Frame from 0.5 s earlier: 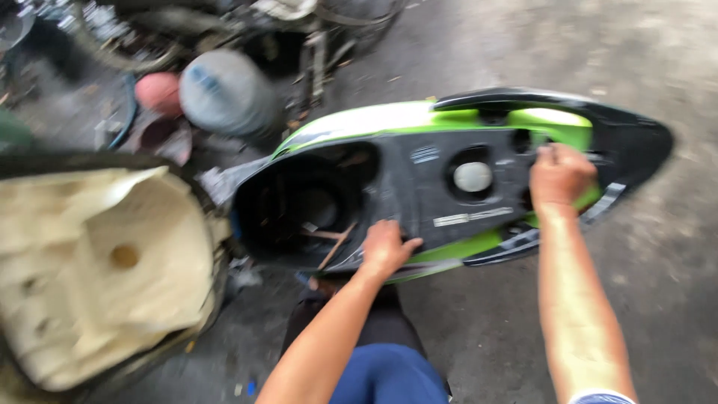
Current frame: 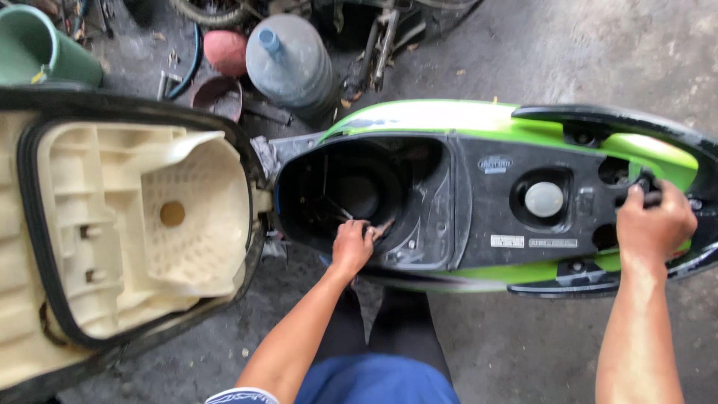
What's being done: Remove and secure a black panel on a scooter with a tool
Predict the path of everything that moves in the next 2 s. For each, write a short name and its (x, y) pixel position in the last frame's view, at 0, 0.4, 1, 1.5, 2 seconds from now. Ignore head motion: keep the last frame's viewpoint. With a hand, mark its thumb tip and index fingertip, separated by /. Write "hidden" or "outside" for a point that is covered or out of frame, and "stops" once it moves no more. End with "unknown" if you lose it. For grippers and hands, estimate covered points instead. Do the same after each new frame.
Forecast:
small black part: (644, 190) (528, 288) (435, 314) (391, 282) (400, 265)
left hand: (371, 230)/(367, 224) (406, 149)/(419, 160) (355, 260)/(360, 251) (367, 265)/(363, 250) (361, 281)/(357, 253)
right hand: (639, 190)/(654, 184) (520, 271)/(521, 267) (424, 308)/(421, 305) (379, 280)/(378, 276) (391, 263)/(391, 256)

